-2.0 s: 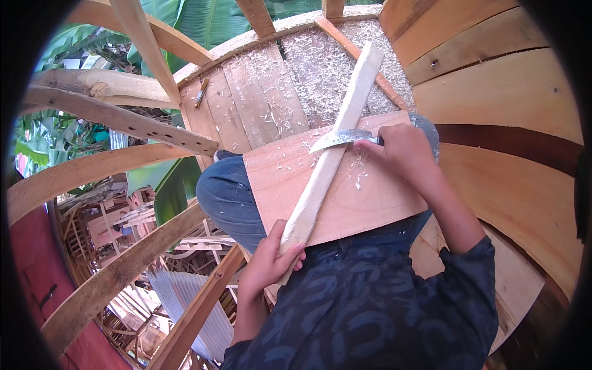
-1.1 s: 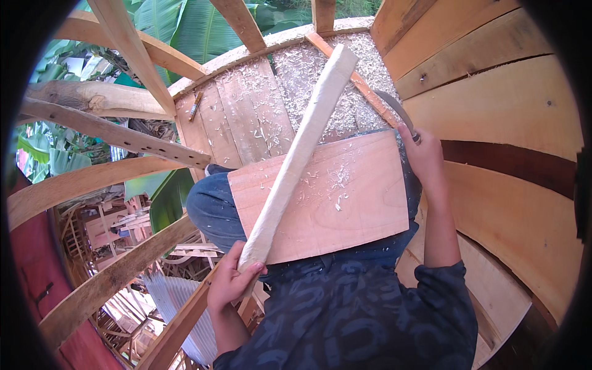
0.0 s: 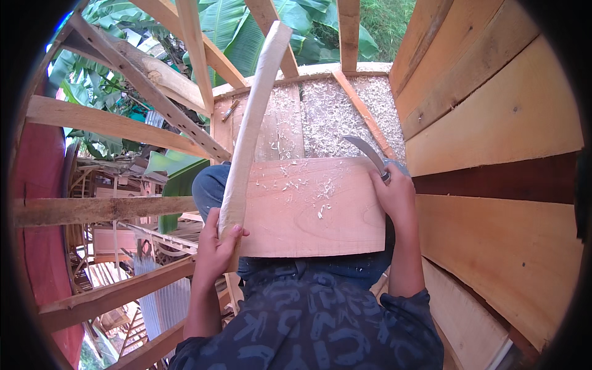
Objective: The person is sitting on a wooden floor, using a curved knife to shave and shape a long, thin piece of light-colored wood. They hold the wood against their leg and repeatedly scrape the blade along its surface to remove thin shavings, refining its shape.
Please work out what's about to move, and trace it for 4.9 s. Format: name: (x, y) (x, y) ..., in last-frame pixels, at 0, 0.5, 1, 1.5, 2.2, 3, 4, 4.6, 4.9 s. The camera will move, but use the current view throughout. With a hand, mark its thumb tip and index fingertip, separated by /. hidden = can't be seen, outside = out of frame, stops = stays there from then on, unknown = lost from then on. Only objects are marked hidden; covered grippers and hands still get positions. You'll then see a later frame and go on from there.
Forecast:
long pale wooden stick: (244, 148) (311, 121) (289, 116) (306, 116) (329, 128) (330, 155) (334, 158) (329, 150) (333, 161)
curved steel knife: (371, 154) (398, 150) (403, 163) (414, 152) (365, 167) (406, 111) (350, 164) (394, 132) (372, 133)
left hand: (239, 227)/(235, 216) (270, 204)/(275, 187) (254, 186)/(261, 182) (281, 205)/(278, 176) (312, 213)/(295, 185) (293, 226)/(295, 200) (282, 233)/(296, 207) (273, 232)/(285, 212) (270, 242)/(284, 221)
right hand: (372, 171)/(384, 172) (387, 169)/(397, 178) (389, 170)/(398, 176) (396, 165)/(398, 175) (353, 175)/(366, 195) (399, 121)/(416, 146) (344, 172)/(376, 176) (387, 140)/(411, 159) (368, 142)/(397, 159)

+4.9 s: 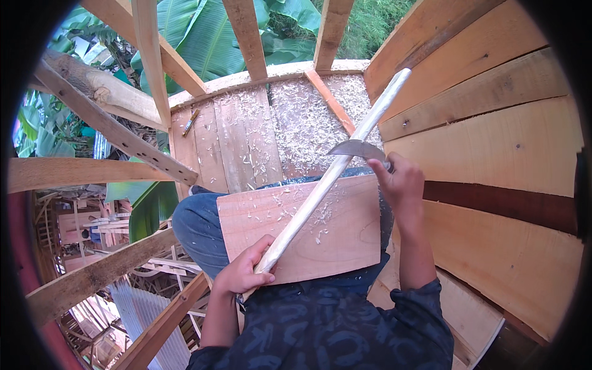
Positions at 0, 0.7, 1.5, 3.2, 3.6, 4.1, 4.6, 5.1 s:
long pale wooden stick: (326, 183) (316, 176) (337, 186) (325, 180) (321, 182) (310, 180) (318, 206) (319, 221)
curved steel knife: (364, 150) (338, 189) (378, 160) (362, 170) (369, 168) (384, 155) (347, 209) (351, 213)
left hand: (274, 279)/(281, 252) (272, 285)/(269, 252) (284, 294)/(282, 259) (264, 292)/(266, 258) (259, 293)/(263, 261) (252, 285)/(251, 250) (256, 291)/(251, 261) (256, 303)/(254, 273)
right hand: (363, 162)/(389, 174) (346, 194)/(370, 198) (376, 170)/(398, 184) (356, 191)/(375, 197) (363, 186)/(374, 192) (382, 175)/(386, 187) (350, 221)/(364, 227) (354, 223)/(374, 230)

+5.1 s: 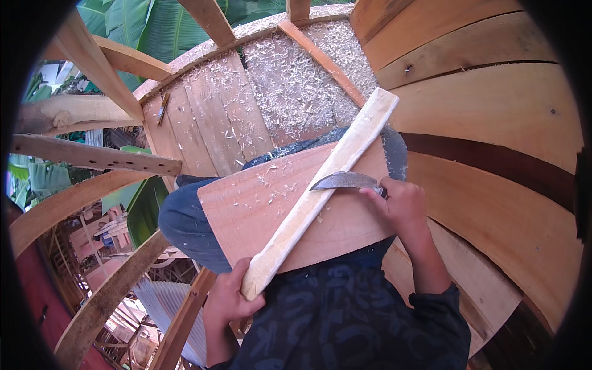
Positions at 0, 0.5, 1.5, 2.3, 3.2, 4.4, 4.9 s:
long pale wooden stick: (319, 192) (317, 196) (317, 198) (313, 208) (294, 214) (305, 218) (309, 215)
curved steel knife: (354, 180) (377, 170) (364, 180) (357, 188) (424, 145) (420, 143) (353, 192)
left hand: (263, 295)/(255, 262) (257, 298)/(250, 266) (257, 303)/(251, 272) (257, 312)/(252, 279) (239, 317)/(234, 288) (246, 319)/(243, 288) (252, 318)/(250, 283)
right hand: (359, 192)/(383, 196) (382, 183)/(400, 192) (377, 181)/(399, 190) (358, 199)/(384, 201) (416, 158)/(427, 178) (413, 163)/(426, 180) (353, 203)/(384, 205)

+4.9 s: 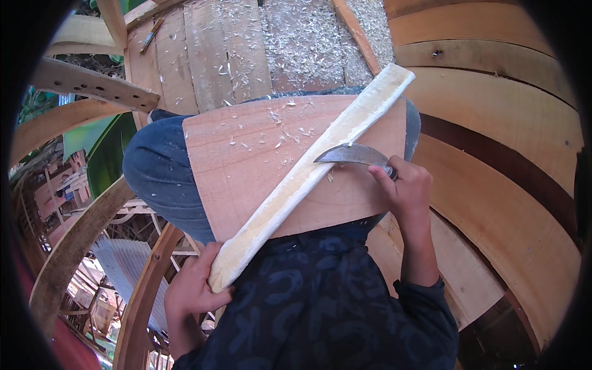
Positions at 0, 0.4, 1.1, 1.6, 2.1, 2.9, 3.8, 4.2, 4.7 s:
long pale wooden stick: (307, 173) (291, 178) (293, 174) (294, 175) (299, 171) (293, 171) (296, 167) (290, 173) (286, 168)
curved steel knife: (363, 155) (438, 115) (423, 128) (423, 115) (357, 145) (378, 124) (375, 135) (437, 102) (405, 105)
left hand: (230, 291)/(228, 248) (217, 291)/(209, 258) (221, 291)/(208, 261) (221, 292)/(209, 261) (229, 288)/(218, 255) (218, 288)/(211, 261) (224, 285)/(220, 255) (221, 291)/(217, 262) (219, 287)/(210, 261)
right hand: (364, 167)/(391, 176) (429, 135)/(432, 160) (420, 146)/(424, 163) (422, 130)/(426, 155) (359, 159)/(384, 167) (380, 142)/(400, 161) (379, 151)/(398, 164) (436, 118)/(440, 144) (404, 121)/(413, 141)

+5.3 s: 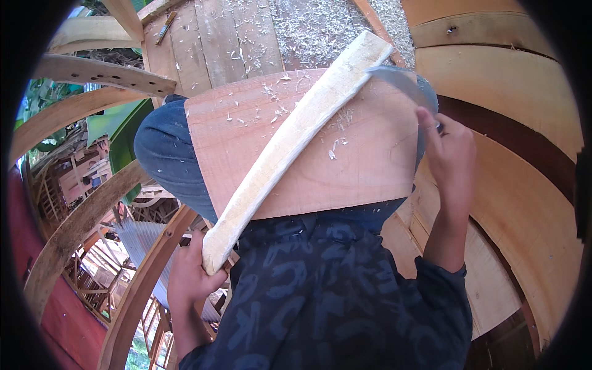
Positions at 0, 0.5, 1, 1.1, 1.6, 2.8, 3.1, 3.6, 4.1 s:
long pale wooden stick: (287, 145) (283, 134) (295, 119) (304, 120) (337, 106) (325, 110) (328, 104) (324, 102) (316, 97)
curved steel knife: (412, 91) (378, 112) (375, 106) (367, 124) (355, 113) (358, 87) (390, 47) (376, 69) (380, 39)
left hand: (219, 268)/(208, 245) (218, 254)/(200, 231) (248, 222)/(233, 198) (284, 224)/(280, 184) (322, 215)/(318, 170) (305, 204)/(310, 175) (298, 208)/(299, 183) (289, 214)/(282, 183) (282, 213)/(271, 182)
right hand: (415, 107)/(427, 136) (389, 131)/(403, 145) (362, 137)/(375, 145) (357, 150)/(369, 154) (382, 127)/(393, 127) (388, 94)/(398, 96) (418, 67)/(425, 73) (403, 85)/(410, 89) (407, 69)/(416, 75)

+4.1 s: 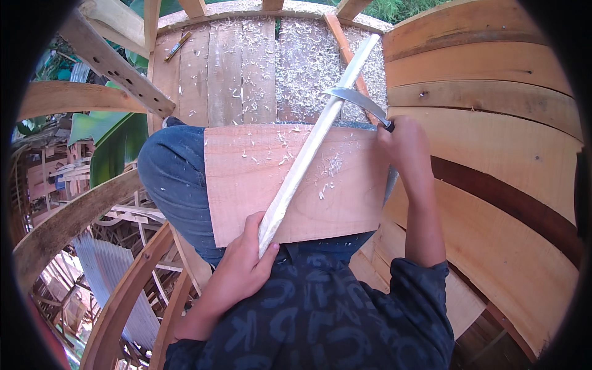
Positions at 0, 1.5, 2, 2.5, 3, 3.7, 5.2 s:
long pale wooden stick: (311, 148) (306, 161) (311, 157) (309, 159) (311, 159) (306, 160) (288, 159)
curved steel knife: (364, 103) (336, 175) (346, 163) (360, 139) (397, 105) (364, 137) (321, 154)
left hand: (275, 243)/(265, 215) (278, 245)/(256, 208) (276, 246)/(255, 209) (278, 246)/(259, 207) (276, 247)/(257, 215) (276, 250)/(260, 217) (259, 252)/(254, 223)
right hand: (381, 129)/(387, 134) (357, 182)/(362, 178) (368, 173)/(374, 176) (377, 152)/(383, 154) (407, 131)/(411, 145) (380, 154)/(386, 156) (350, 165)/(360, 166)

